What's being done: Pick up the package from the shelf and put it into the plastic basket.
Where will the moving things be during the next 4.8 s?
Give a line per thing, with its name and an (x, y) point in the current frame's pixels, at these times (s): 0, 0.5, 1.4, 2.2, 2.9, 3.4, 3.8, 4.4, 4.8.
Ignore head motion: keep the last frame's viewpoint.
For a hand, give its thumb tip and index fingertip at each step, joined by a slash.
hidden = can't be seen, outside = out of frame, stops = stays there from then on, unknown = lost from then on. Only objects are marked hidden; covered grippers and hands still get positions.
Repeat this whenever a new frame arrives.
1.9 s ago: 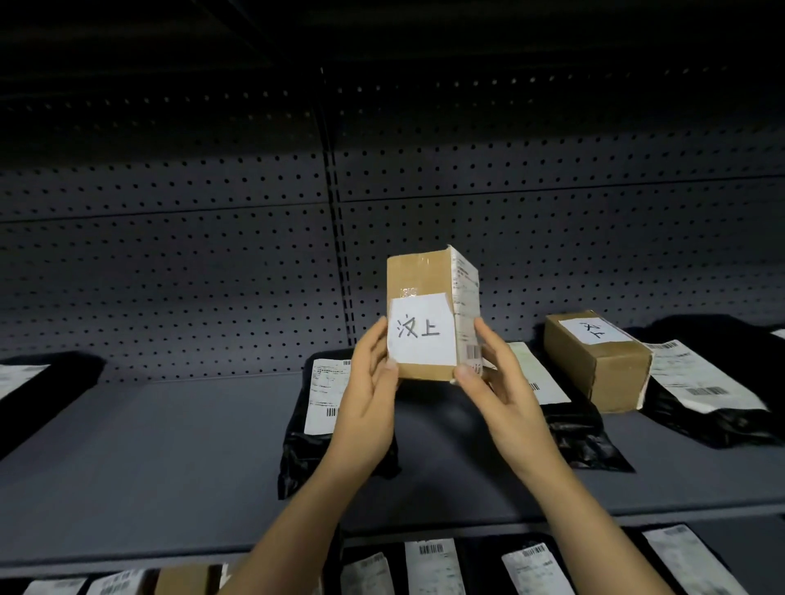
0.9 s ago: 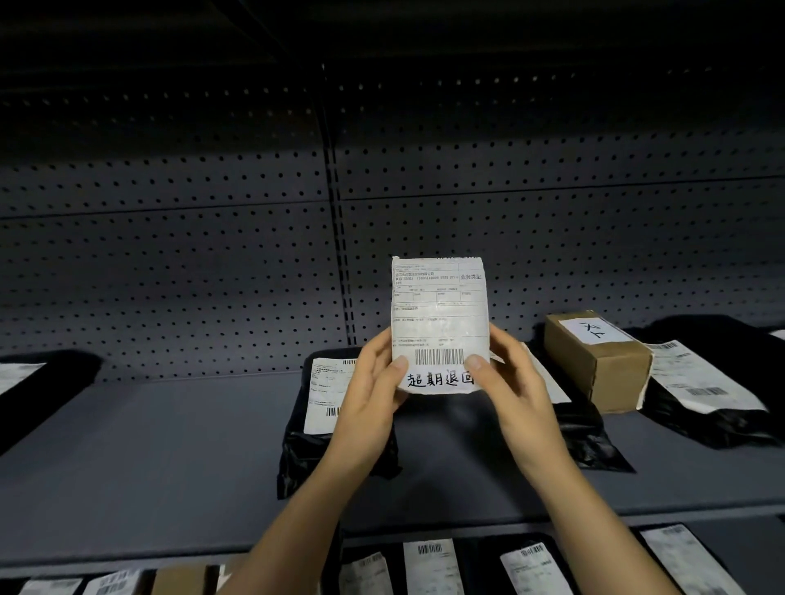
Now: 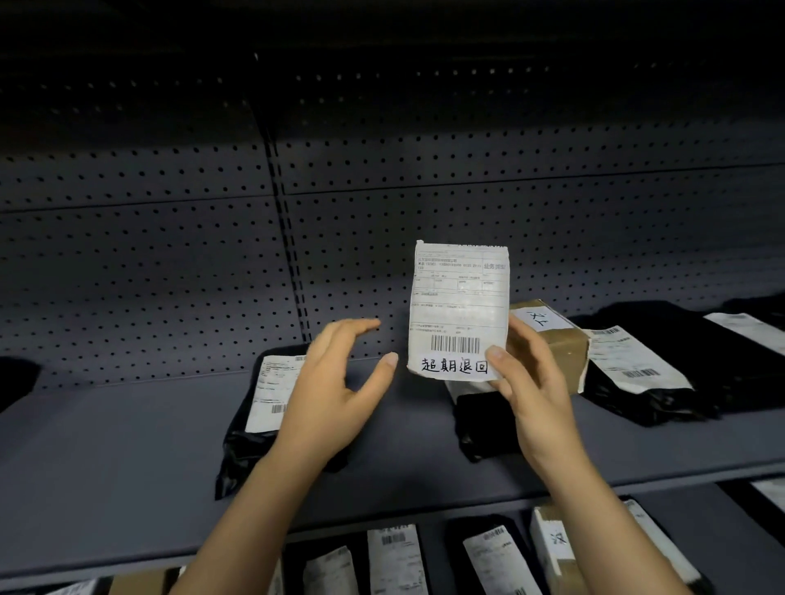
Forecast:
small cardboard box with white labels: (459, 312) (608, 336) outside hidden hidden hidden hidden outside outside
left hand: (394, 355)/(384, 325) (502, 382)/(495, 350) outside outside outside unknown
right hand: (482, 351)/(496, 316) (653, 389)/(656, 344) outside unknown

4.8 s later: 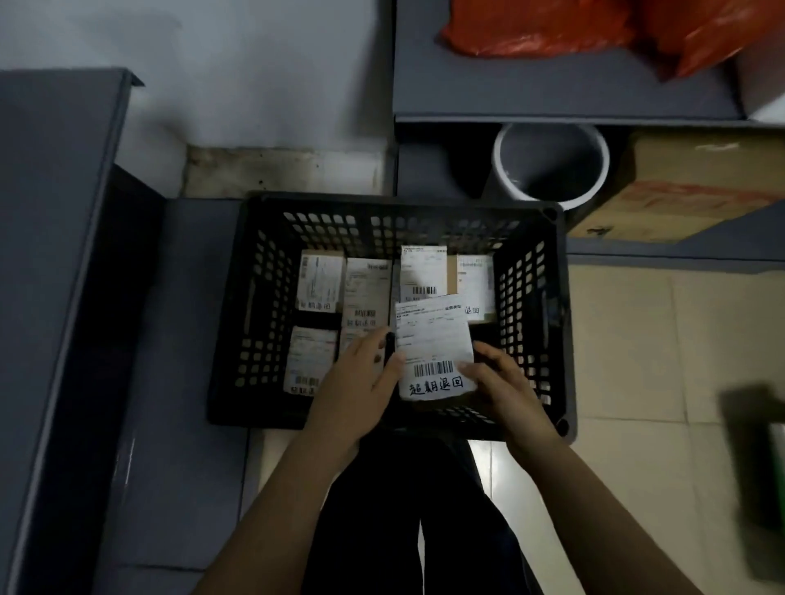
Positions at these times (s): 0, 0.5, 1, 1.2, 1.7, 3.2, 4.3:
small cardboard box with white labels: (434, 347) (455, 359) (474, 360) (474, 358) (482, 354) hidden hidden
left hand: (402, 350)/(393, 322) (444, 371)/(432, 333) (458, 381)/(455, 342) (459, 383)/(458, 341) (451, 368)/(456, 336) unknown
right hand: (460, 365)/(467, 346) (470, 373)/(468, 362) (488, 373)/(501, 359) (485, 364)/(500, 348) (491, 373)/(492, 344) unknown

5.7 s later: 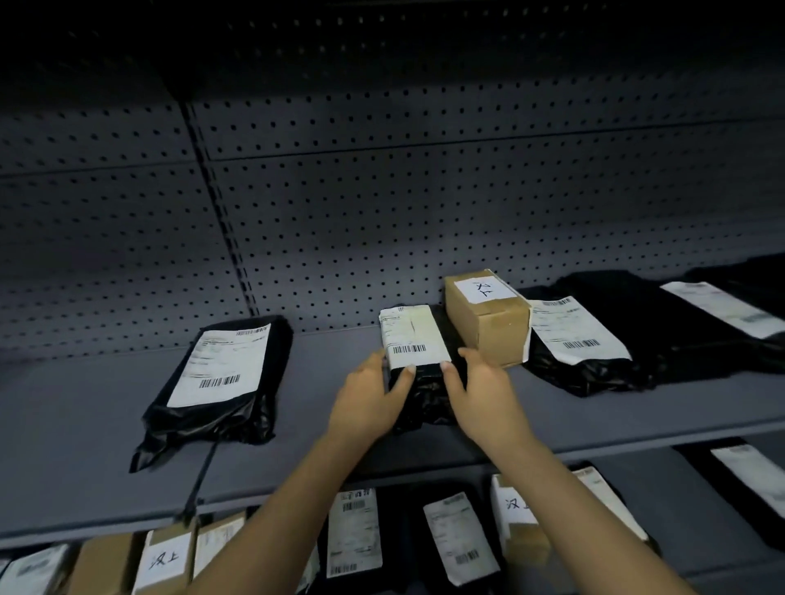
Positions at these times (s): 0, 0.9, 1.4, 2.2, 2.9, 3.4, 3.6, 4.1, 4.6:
black plastic parcel with yellowish label: (418, 359) (404, 227) (397, 235) (366, 373) (352, 374) stops
small cardboard box with white labels: (487, 317) (487, 317) (487, 317) (487, 317) (487, 317) (490, 314) (474, 313) (463, 327) (466, 326)
left hand: (411, 363)/(398, 350) (390, 314)/(357, 265) (382, 317)/(349, 264) (342, 390)/(336, 370) (469, 338)/(460, 314) (501, 333)/(491, 290) (479, 333)/(461, 292) (466, 358)/(439, 313) (471, 351)/(446, 321)
right hand: (446, 361)/(460, 347) (440, 310)/(463, 261) (431, 311)/(457, 261) (395, 375)/(402, 353) (525, 325)/(526, 302) (527, 330)/(531, 305) (508, 331)/(512, 298) (484, 339)/(481, 305) (495, 311)/(485, 311)

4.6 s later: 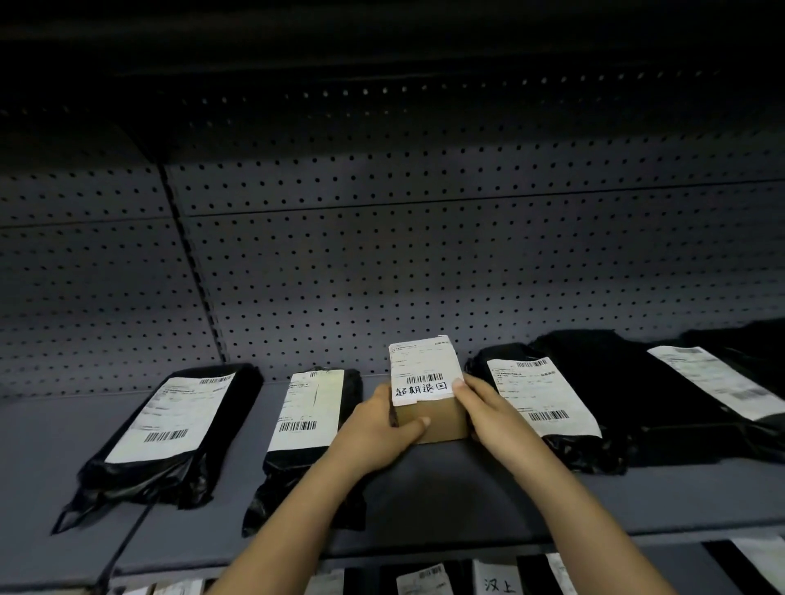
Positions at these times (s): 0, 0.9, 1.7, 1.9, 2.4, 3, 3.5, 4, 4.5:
small cardboard box with white labels: (428, 388) (486, 262) (554, 254) (571, 259) (727, 378) hidden hidden hidden hidden
left hand: (426, 417)/(407, 381) (386, 327)/(375, 273) (439, 325)/(428, 274) (447, 326)/(436, 278) (564, 416)/(568, 367) outside unknown
right hand: (451, 376)/(447, 372) (524, 329)/(531, 278) (592, 321)/(581, 264) (606, 324)/(594, 268) (763, 456)/(782, 407) unknown

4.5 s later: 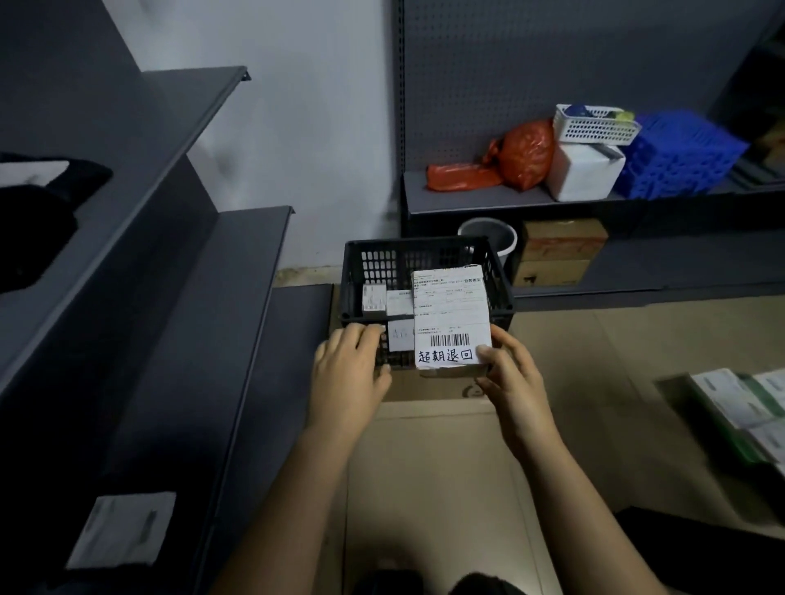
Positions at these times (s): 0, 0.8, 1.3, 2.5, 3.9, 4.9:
small cardboard box with white labels: (451, 319) (424, 212) (400, 256) (398, 281) hidden hidden
left hand: (382, 370)/(377, 335) (393, 243)/(387, 226) (397, 276)/(392, 262) (390, 295)/(387, 289) (199, 579)/outside unknown
right hand: (479, 350)/(485, 326) (443, 220)/(443, 215) (408, 256)/(411, 259) (405, 290)/(404, 285) (208, 495)/(148, 508) unknown

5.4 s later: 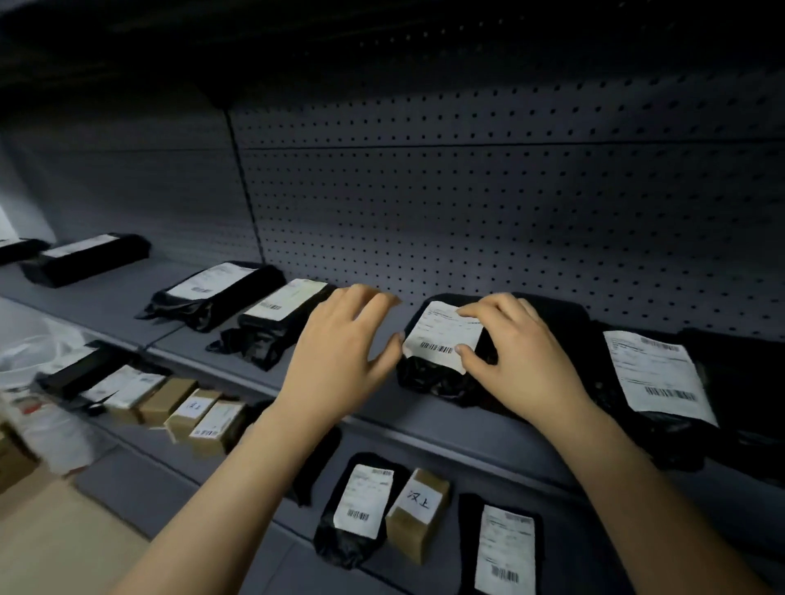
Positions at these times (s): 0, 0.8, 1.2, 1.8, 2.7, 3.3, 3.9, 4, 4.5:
black plastic parcel with white label: (442, 345) (439, 342) (394, 344) (396, 329) (408, 256) (402, 340) (393, 334) stops
left hand: (396, 332)/(388, 303) (435, 361)/(438, 322) (383, 360)/(387, 320) (373, 357)/(366, 303) (369, 294)/(353, 237) (370, 335)/(373, 312) (406, 325)/(417, 311) (425, 336)/(437, 319) (508, 369)/(511, 340)
right hand: (460, 346)/(460, 313) (450, 350)/(466, 325) (400, 338)/(415, 311) (395, 348)/(420, 305) (401, 301)/(429, 246) (393, 345)/(424, 316) (468, 359)/(484, 328) (494, 373)/(510, 341) (554, 402)/(590, 359)

